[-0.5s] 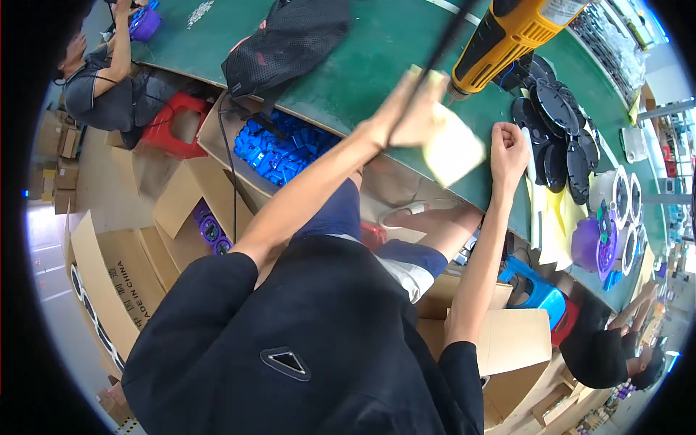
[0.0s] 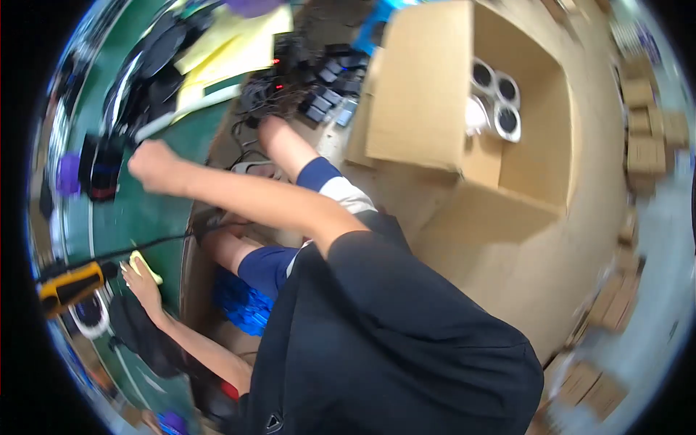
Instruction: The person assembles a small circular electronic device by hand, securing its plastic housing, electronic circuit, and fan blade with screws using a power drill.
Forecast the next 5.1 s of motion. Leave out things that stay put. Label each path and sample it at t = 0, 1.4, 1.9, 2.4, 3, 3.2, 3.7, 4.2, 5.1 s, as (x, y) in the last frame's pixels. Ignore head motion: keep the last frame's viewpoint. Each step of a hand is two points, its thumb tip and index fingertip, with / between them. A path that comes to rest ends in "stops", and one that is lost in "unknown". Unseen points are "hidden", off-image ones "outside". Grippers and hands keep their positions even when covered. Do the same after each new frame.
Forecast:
yellow paper sheet: (145, 268) (171, 283) (177, 231) (202, 277) (258, 285) (271, 288) (242, 296) (187, 317) (136, 253)
left hand: (135, 261)/(120, 260) (170, 286)/(159, 282) (179, 221)/(176, 219) (182, 271)/(212, 261) (243, 288)/(240, 282) (257, 285)/(250, 278) (238, 284)/(237, 279) (175, 309)/(168, 304) (119, 253)/(130, 240)
right hand: (145, 175)/(144, 170) (250, 271)/(248, 273) (286, 207)/(284, 209) (291, 215)/(290, 217) (266, 249)/(265, 253) (264, 265)/(263, 275) (273, 263)/(272, 274) (232, 192)/(225, 199) (177, 193)/(169, 185)

